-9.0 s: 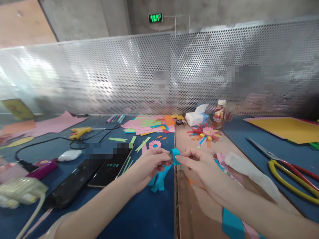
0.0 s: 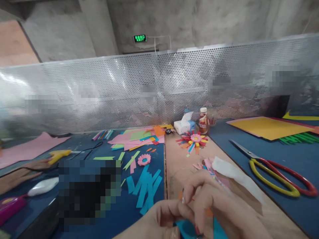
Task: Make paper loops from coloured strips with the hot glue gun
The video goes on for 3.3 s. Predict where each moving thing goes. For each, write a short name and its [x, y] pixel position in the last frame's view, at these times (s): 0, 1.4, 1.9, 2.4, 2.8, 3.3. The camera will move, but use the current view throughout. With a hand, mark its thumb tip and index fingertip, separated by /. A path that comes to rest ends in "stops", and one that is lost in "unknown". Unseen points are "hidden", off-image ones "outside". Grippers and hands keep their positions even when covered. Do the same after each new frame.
short blue paper strip: [186, 229] [185, 226] [186, 226] [186, 225] [188, 229] [188, 237]
left hand: outside/[188, 238] [186, 214]/[202, 209] [186, 223]/[196, 213] [185, 226]/[192, 218] [184, 210]/[197, 206] unknown
right hand: [189, 230]/[206, 238] [189, 222]/[193, 226] [189, 220]/[191, 218] [189, 213]/[193, 221] [190, 217]/[191, 220] [193, 234]/outside

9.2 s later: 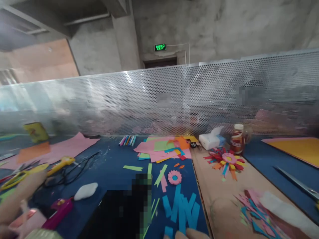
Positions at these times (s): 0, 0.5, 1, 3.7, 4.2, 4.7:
yellow hot glue gun: [62, 164] [80, 150] [127, 116] hidden hidden [269, 236]

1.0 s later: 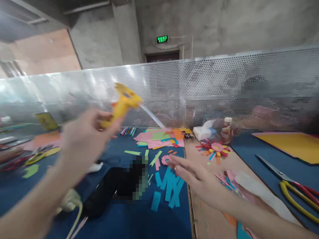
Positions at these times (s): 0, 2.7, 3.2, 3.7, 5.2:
yellow hot glue gun: [125, 103] hidden hidden [222, 188] hidden
left hand: [123, 120]/[116, 121] [154, 176]/[155, 171] [182, 193]/[175, 176] [185, 191]/[176, 186] [185, 188]/[180, 186]

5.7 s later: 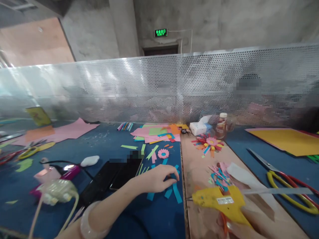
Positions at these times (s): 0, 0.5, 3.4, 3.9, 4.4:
yellow hot glue gun: hidden [207, 193] hidden [194, 103] hidden
long blue paper strip: hidden hidden hidden [148, 141] [138, 134]
left hand: [176, 181]/[179, 183] [175, 183]/[176, 174] [175, 179]/[178, 162] [146, 139]/[145, 128] [135, 132]/[131, 124]

